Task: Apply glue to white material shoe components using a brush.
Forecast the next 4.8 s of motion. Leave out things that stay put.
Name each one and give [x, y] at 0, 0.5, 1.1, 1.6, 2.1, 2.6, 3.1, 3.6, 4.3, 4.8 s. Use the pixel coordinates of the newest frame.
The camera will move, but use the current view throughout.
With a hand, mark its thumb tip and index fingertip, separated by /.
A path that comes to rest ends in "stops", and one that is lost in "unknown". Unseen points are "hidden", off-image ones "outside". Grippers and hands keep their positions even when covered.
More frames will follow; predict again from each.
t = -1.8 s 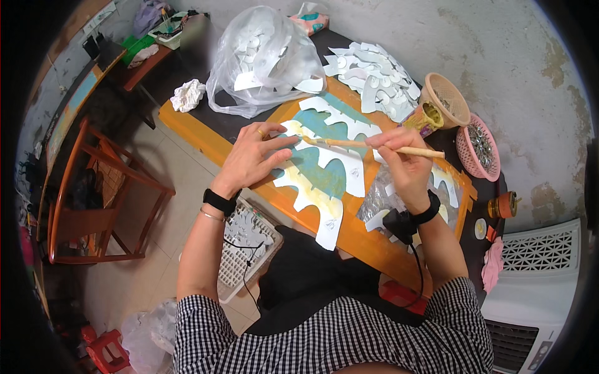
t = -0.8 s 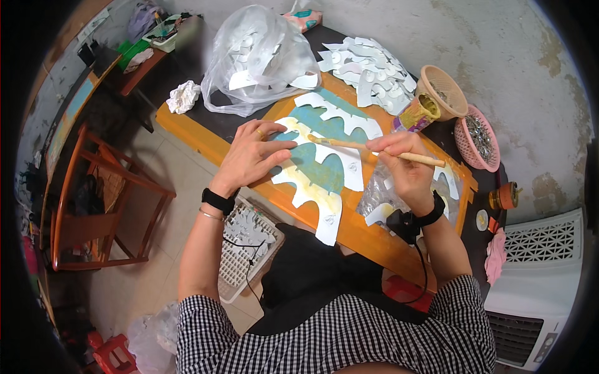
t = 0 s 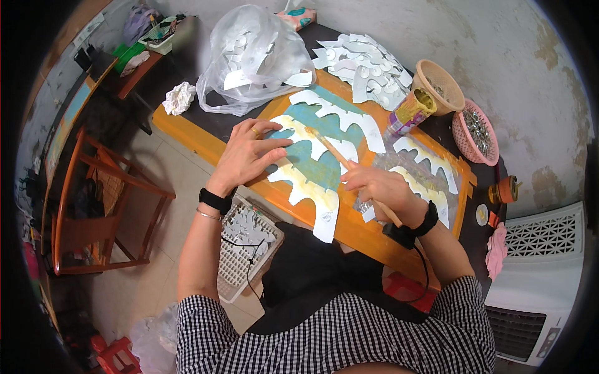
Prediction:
wooden-handled glue brush: [357, 175] [363, 178] [367, 190] [455, 161] [464, 96] [453, 92] [486, 117] [509, 139] [395, 128] [393, 145]
right hand: [362, 198]/[368, 199] [375, 195]/[379, 203] [377, 220]/[380, 213] [462, 167]/[472, 170] [469, 82]/[474, 82] [453, 84]/[456, 84] [501, 119]/[504, 119] [535, 164]/[534, 161] [413, 122]/[416, 121] [406, 142]/[417, 140]

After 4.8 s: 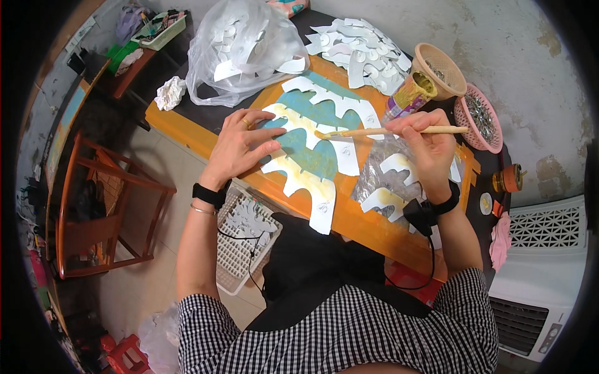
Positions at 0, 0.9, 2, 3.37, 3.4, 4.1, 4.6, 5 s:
wooden-handled glue brush: [391, 131] [391, 156] [372, 188] [492, 88] [490, 86] [457, 81] [497, 101] [531, 96]
right hand: [405, 128]/[416, 126] [403, 165]/[410, 176] [380, 224]/[389, 217] [516, 91]/[517, 89] [512, 82]/[512, 80] [458, 75]/[461, 74] [515, 111]/[516, 109] [554, 125]/[553, 124]

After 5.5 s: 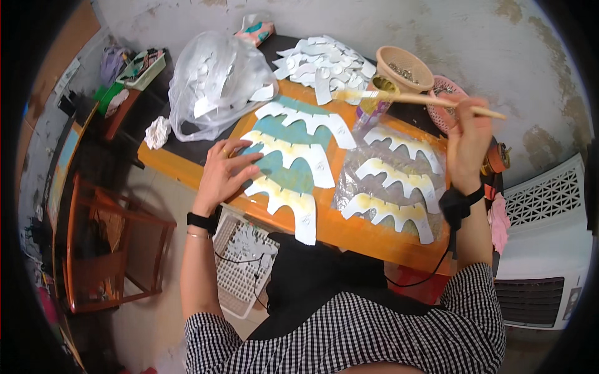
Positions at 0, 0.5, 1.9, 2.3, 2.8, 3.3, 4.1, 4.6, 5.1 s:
wooden-handled glue brush: [421, 99] [369, 135] [377, 162] [375, 163] [365, 168] [379, 170] [342, 162] [337, 168] [324, 167]
right hand: [470, 100]/[464, 100] [392, 124]/[394, 128] [387, 170]/[395, 170] [383, 175]/[387, 176] [374, 179]/[377, 182] [387, 182]/[392, 186] [354, 173]/[353, 177] [350, 187]/[355, 194] [340, 189]/[351, 194]

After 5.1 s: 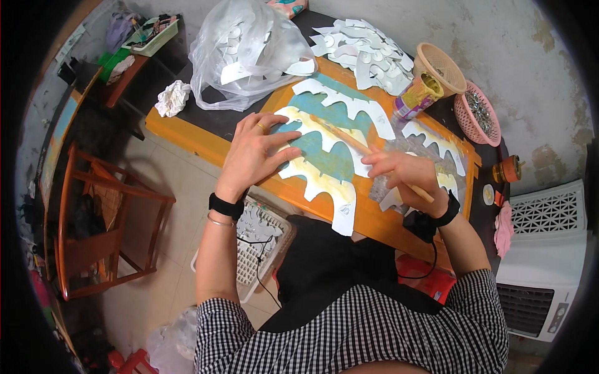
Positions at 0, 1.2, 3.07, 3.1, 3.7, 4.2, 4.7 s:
wooden-handled glue brush: [373, 155] [354, 156] [456, 76] [460, 77] [485, 91] [512, 83] [414, 70]
left hand: [296, 154]/[294, 137] [298, 159]/[298, 138] [289, 98]/[295, 97] [288, 97]/[295, 96] [289, 87]/[295, 95] [294, 88]/[296, 97] [300, 87]/[293, 96]
right hand: [386, 179]/[398, 186] [366, 185]/[378, 194] [457, 69]/[458, 68] [463, 69]/[463, 68] [510, 102]/[507, 101] [541, 115]/[534, 111] [440, 61]/[440, 71]

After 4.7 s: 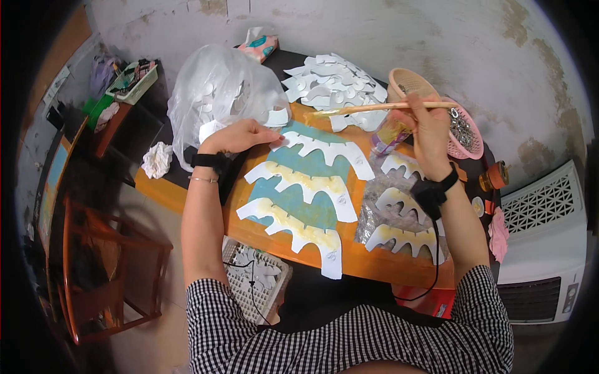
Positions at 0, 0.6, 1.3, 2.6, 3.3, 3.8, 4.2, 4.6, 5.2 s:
wooden-handled glue brush: [386, 107] [355, 115] [354, 125] [364, 145] [374, 174] [397, 173] [474, 145] [428, 99] [460, 99]
right hand: [411, 93]/[412, 102] [367, 99]/[374, 108] [361, 119]/[370, 119] [369, 149]/[377, 150] [388, 191]/[396, 193] [412, 188]/[419, 191] [493, 152]/[498, 152] [420, 93]/[426, 95] [474, 86]/[476, 89]

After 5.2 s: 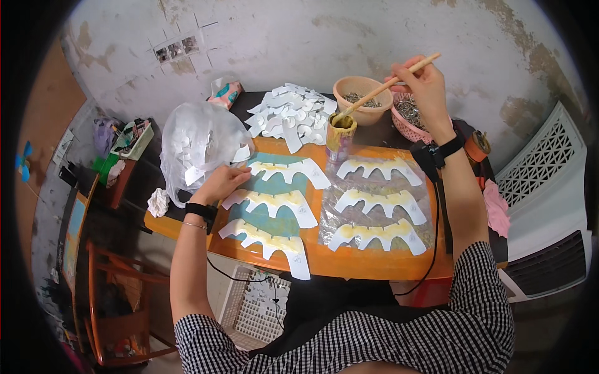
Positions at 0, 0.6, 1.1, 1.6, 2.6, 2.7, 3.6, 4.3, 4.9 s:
wooden-handled glue brush: [386, 85] [408, 63] [339, 148] [330, 157] [341, 183] [337, 180] [348, 165] [336, 173] [338, 165]
right hand: [395, 66]/[400, 68] [454, 72]/[450, 73] [343, 146]/[348, 141] [333, 157]/[334, 155] [357, 191]/[353, 193] [352, 186]/[347, 189] [358, 173]/[356, 174] [344, 178]/[344, 180] [343, 172]/[340, 173]

